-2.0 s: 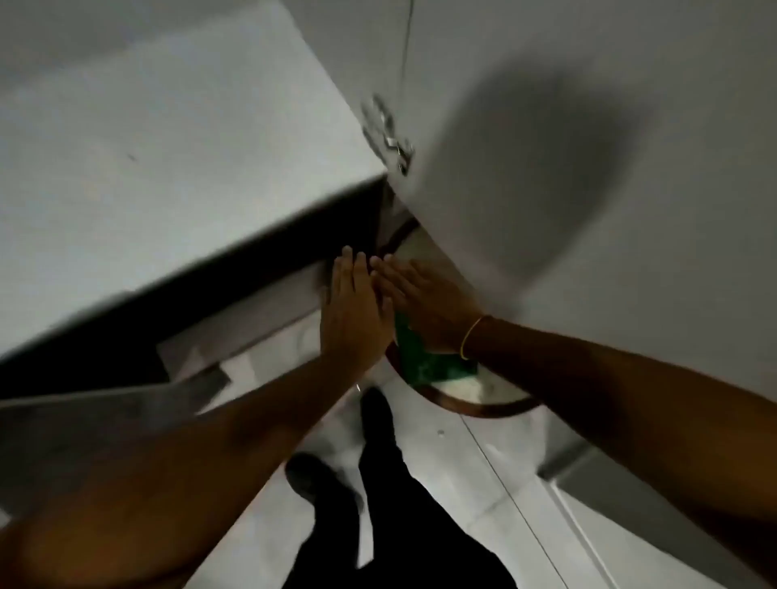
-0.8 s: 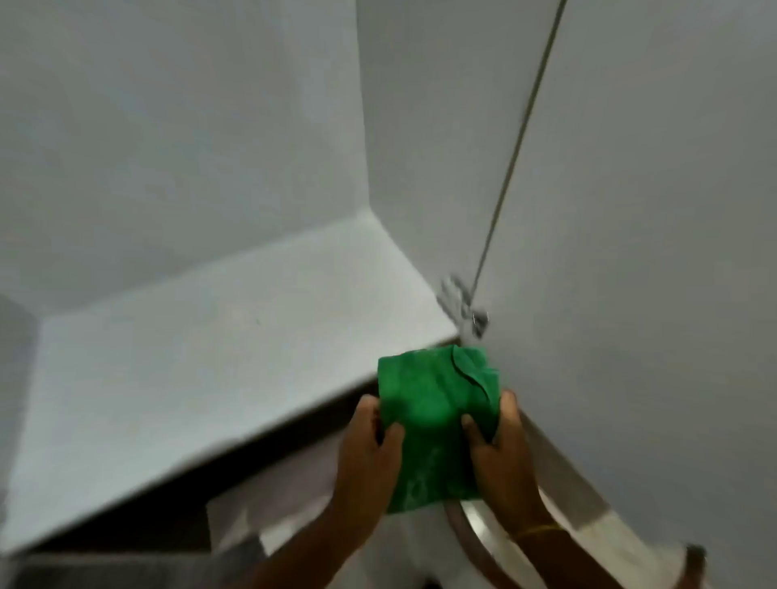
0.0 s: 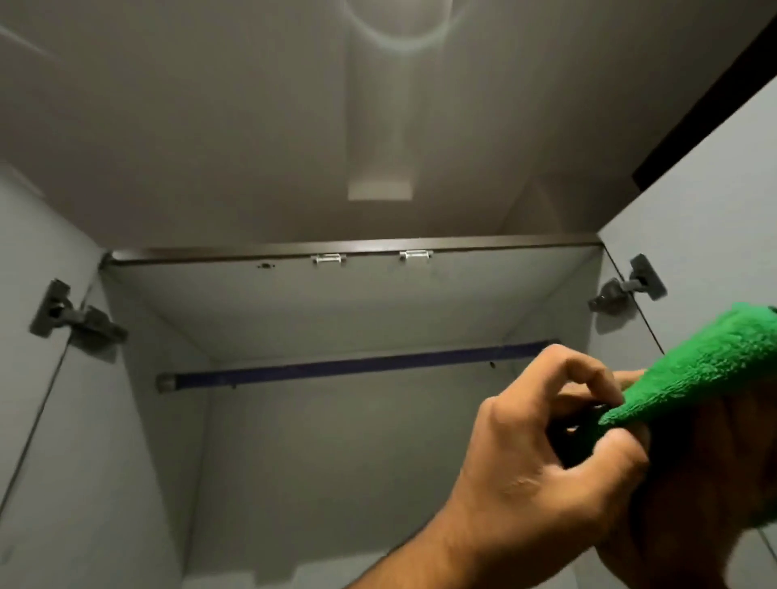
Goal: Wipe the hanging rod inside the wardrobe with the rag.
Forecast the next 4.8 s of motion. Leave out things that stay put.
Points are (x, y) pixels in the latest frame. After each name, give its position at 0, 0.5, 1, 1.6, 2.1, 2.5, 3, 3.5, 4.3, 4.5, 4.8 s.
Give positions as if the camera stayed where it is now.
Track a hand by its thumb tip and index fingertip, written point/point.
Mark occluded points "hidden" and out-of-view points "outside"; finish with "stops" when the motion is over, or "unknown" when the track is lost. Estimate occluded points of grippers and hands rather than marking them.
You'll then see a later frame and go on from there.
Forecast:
green rag: (692, 389) (564, 338) (522, 368) (344, 390) (378, 390) (517, 373) (397, 388) (345, 394) hidden hidden hidden
left hand: (614, 433)/(610, 415) (251, 401)/(220, 350) (225, 410)/(199, 350) (215, 424)/(195, 356) (211, 427)/(199, 355) (210, 429)/(197, 354) (233, 403)/(215, 352) (375, 370)/(359, 346) unknown

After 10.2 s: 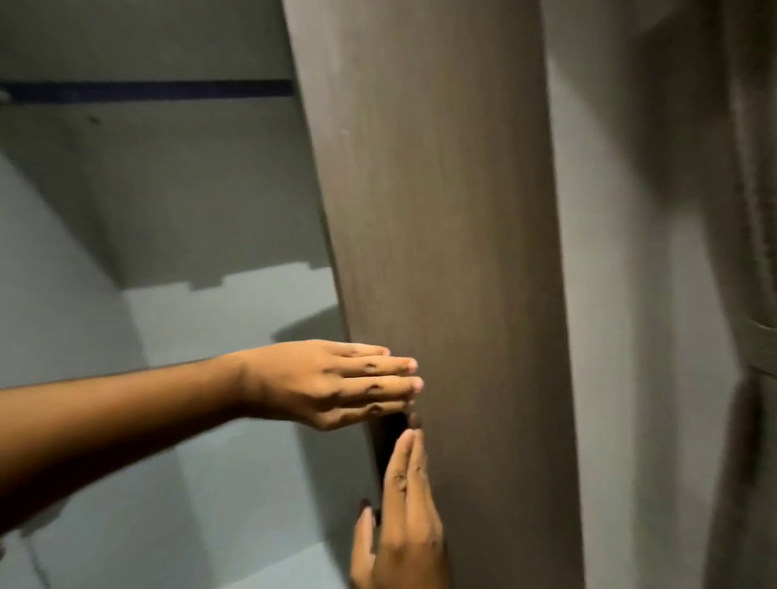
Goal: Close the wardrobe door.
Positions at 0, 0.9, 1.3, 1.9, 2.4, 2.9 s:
brown wardrobe door with white inner face: (447, 285) (443, 247) (435, 260) (419, 286) (401, 314) (401, 314)
brown wardrobe door with white inner face: outside outside outside outside (101, 392) (135, 348)
left hand: (374, 412)/(412, 393) (273, 379)/(315, 332) unknown
right hand: (352, 524)/(387, 438) (351, 440)/(347, 379) unknown

